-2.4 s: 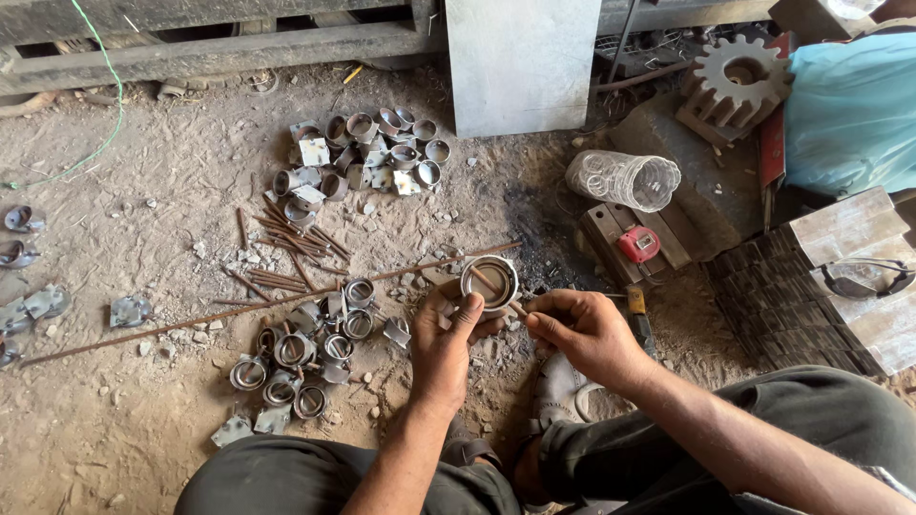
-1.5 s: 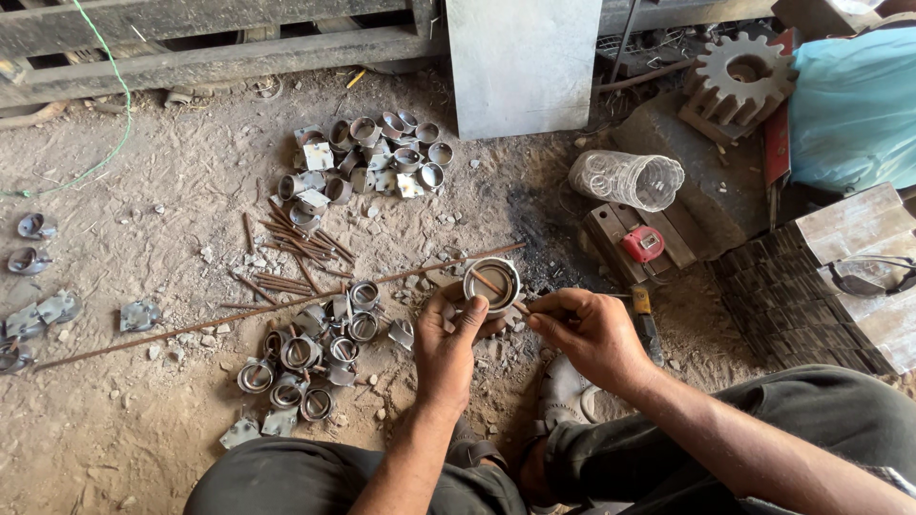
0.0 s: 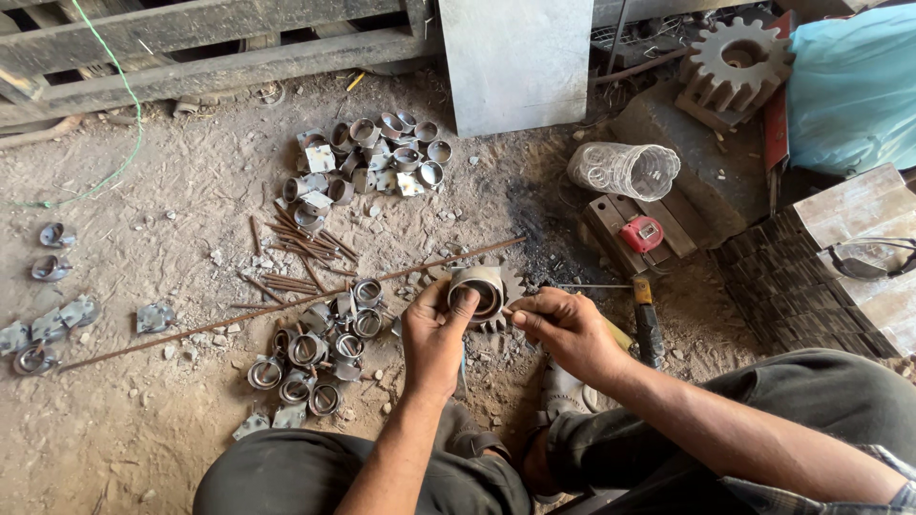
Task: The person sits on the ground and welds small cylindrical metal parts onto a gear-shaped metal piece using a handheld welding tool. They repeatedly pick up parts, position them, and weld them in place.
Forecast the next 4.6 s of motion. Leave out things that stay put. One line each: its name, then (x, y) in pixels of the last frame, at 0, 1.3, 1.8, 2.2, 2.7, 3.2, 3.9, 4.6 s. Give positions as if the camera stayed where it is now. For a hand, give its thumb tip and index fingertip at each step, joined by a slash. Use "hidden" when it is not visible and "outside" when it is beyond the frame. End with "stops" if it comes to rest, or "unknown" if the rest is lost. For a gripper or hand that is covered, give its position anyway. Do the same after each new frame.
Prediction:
metal ring assembly with cross pin: (477, 293) (472, 292) (486, 282) (480, 287) (475, 265) (481, 291) (497, 277) (491, 284)
left hand: (472, 295)/(473, 282) (473, 289)/(461, 279) (478, 289)/(467, 279) (478, 289)/(463, 282) (475, 260)/(470, 259) (477, 295)/(470, 299) (493, 271)/(498, 268) (489, 282)/(493, 278)
right hand: (516, 319)/(508, 316) (551, 289)/(545, 263) (551, 292)/(545, 267) (549, 295)/(543, 270) (552, 294)/(545, 272) (551, 292)/(547, 269) (530, 307)/(529, 285) (520, 310)/(531, 314)

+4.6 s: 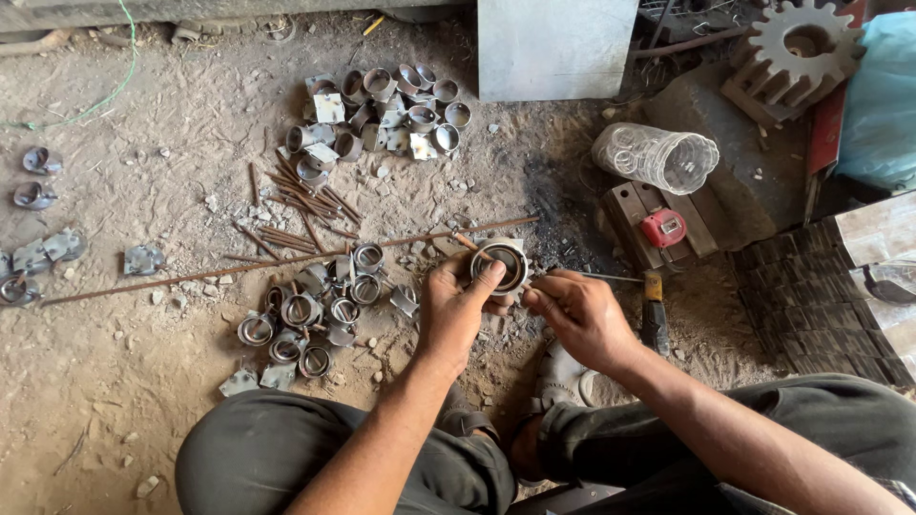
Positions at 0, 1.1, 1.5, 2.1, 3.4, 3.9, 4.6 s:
left hand: (498, 264)/(502, 259) (498, 266)/(502, 260) (498, 267)/(502, 259) (498, 264)/(504, 262) (497, 264)/(501, 256) (498, 263)/(504, 259) (472, 254)/(488, 254)
right hand: (527, 296)/(538, 301) (534, 288)/(536, 279) (528, 293)/(534, 281) (530, 286)/(534, 280) (527, 289)/(540, 313) (532, 285)/(531, 316) (579, 242)/(554, 253)

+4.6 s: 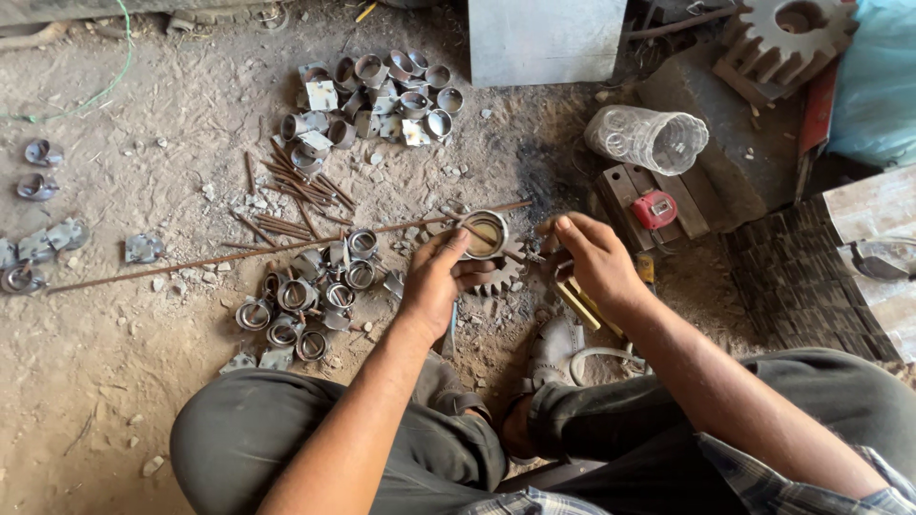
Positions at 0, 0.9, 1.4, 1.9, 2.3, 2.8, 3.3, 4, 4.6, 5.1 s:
metal ring assembly with cross pin: (482, 235) (459, 266) (466, 271) (469, 269) (478, 269) (483, 268) (475, 269) (465, 267) stops
yellow and black welding electrode holder: (646, 275) (631, 292) (640, 289) (646, 288) (676, 290) (663, 266) (625, 309) (588, 310) stops
left hand: (459, 235)/(475, 236) (450, 269)/(447, 276) (446, 266)/(442, 266) (447, 261)/(444, 259) (437, 255)/(432, 254) (468, 271)/(459, 265) (470, 283)/(470, 281) (467, 282)/(464, 268) stops
right hand: (563, 220)/(540, 233) (641, 248)/(683, 254) (639, 308)/(650, 312) (644, 281)/(656, 295) (683, 262)/(682, 280) (700, 239)/(667, 246) (586, 324)/(601, 318) (551, 332)/(570, 332) (550, 328)/(571, 315) (548, 321)/(571, 319)

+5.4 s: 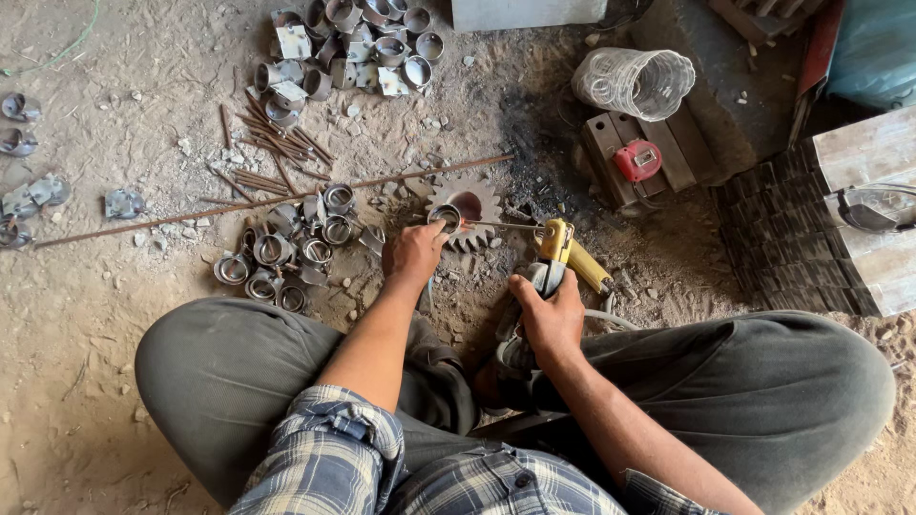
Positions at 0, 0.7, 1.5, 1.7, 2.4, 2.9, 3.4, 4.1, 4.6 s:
left hand: (444, 238)/(443, 223) (448, 234)/(444, 220) (447, 238)/(444, 223) (449, 238)/(445, 224) (447, 240)/(445, 228) (440, 243)/(439, 234) (438, 245)/(438, 242) (438, 233)/(436, 241) (420, 230)/(409, 237)
right hand: (514, 278)/(538, 277) (525, 272)/(552, 263) (511, 279)/(541, 276) (512, 279)/(541, 275) (530, 271)/(557, 263) (528, 274)/(556, 268) stops

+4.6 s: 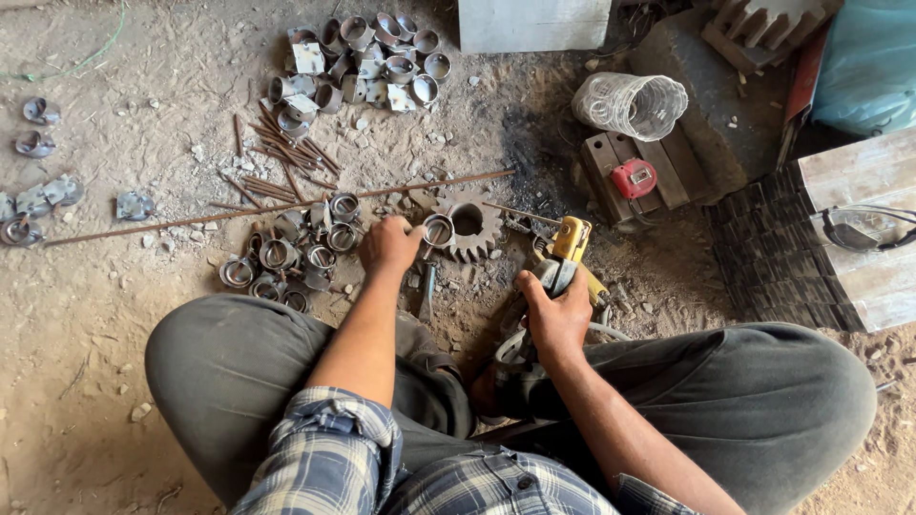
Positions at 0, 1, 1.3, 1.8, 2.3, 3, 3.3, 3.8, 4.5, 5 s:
left hand: (422, 231)/(411, 238) (425, 241)/(426, 246) (448, 244)/(444, 249) (442, 238)/(442, 251) (447, 250)/(453, 245) (448, 251)/(454, 243) (444, 252)/(436, 260) (447, 247)/(453, 240) stops

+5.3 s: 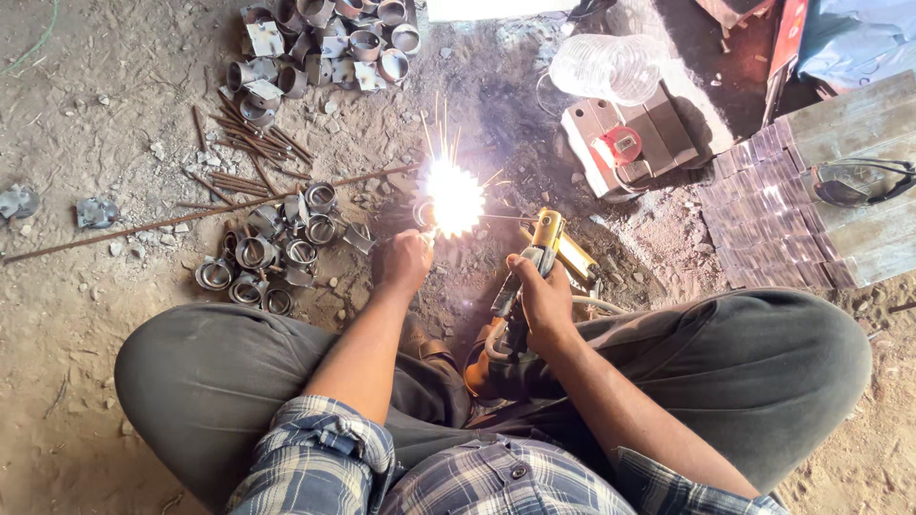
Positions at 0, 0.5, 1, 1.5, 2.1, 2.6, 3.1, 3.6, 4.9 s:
yellow and black welding electrode holder: (542, 246) (554, 241) (548, 243) (540, 243) (563, 242) (566, 246) (564, 263) (586, 246) (585, 246)
left hand: (428, 244)/(420, 248) (434, 233)/(429, 249) (435, 233)/(434, 243) (431, 244)/(428, 245) (436, 241)/(436, 240) (438, 239)/(440, 240) (437, 243)/(432, 237) (372, 192)/(360, 172) (207, 148)/(194, 140)
right hand: (515, 259)/(521, 255) (522, 254)/(534, 254) (519, 259)/(527, 260) (510, 260)/(522, 264) (529, 258)/(541, 254) (533, 261)/(543, 258) (549, 266)/(543, 251) (592, 213)/(592, 221) (450, 231)/(451, 230)

